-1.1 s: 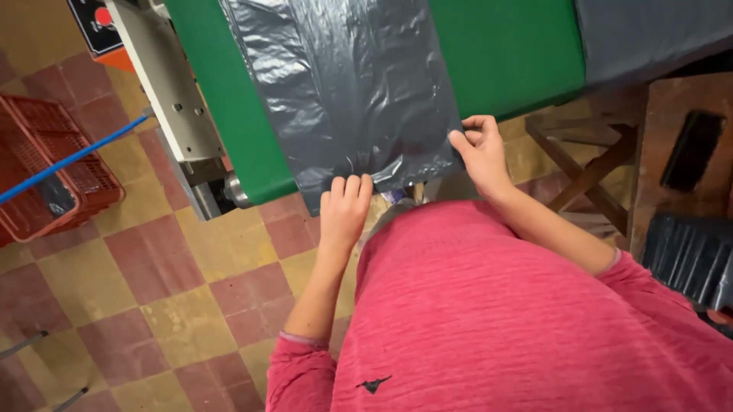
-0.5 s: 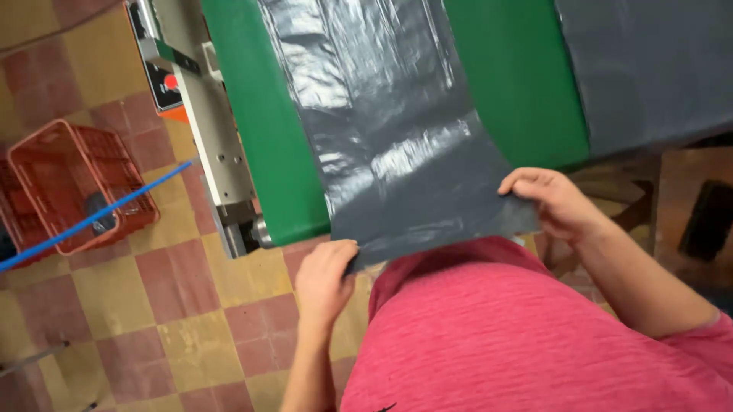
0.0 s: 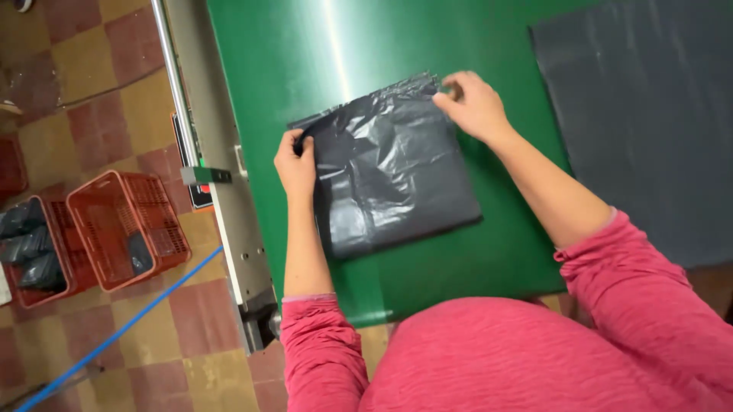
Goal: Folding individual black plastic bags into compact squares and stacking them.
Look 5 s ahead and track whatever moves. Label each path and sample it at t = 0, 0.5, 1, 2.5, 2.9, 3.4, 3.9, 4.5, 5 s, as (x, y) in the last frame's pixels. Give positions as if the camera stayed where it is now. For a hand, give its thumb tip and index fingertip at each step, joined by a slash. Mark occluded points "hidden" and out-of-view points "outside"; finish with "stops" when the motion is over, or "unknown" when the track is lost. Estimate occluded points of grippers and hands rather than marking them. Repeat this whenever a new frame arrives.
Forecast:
black plastic bag: (389, 167) (381, 182) (386, 198) stops
black plastic bag: (647, 120) (647, 120) (647, 120) (647, 120) (542, 129) (529, 103) (543, 127) (554, 113) (559, 122)
left hand: (308, 138)/(303, 134) (324, 159)/(343, 158) (317, 238)/(297, 210) (574, 266)/(607, 252) (638, 241)/(661, 224) (531, 33)/(518, 36) (539, 49)/(515, 52) (525, 75)/(544, 72) (603, 203)/(590, 194)
right hand: (438, 95)/(438, 94) (394, 114)/(391, 98) (446, 232)/(437, 225) (598, 256)/(605, 226) outside outside outside (719, 100)/(725, 89) (618, 200)/(611, 173)

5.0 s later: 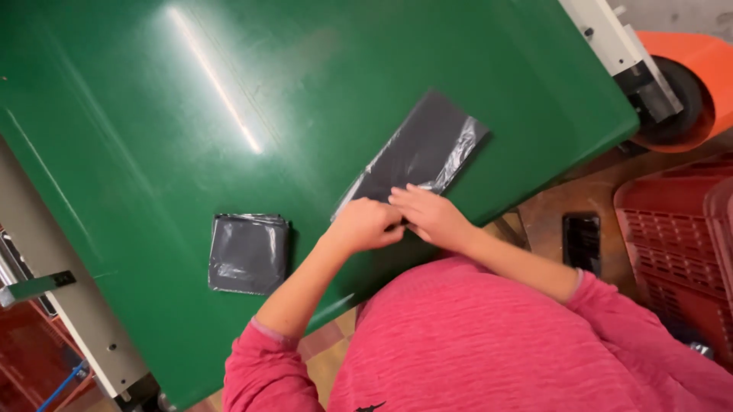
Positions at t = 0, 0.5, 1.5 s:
black plastic bag: (415, 157) (422, 162) (256, 245)
left hand: (398, 231)/(390, 225) (407, 143)/(381, 137) (256, 230)/(219, 204)
right hand: (408, 226)/(390, 205) (449, 176)/(436, 167) (283, 247)/(295, 215)

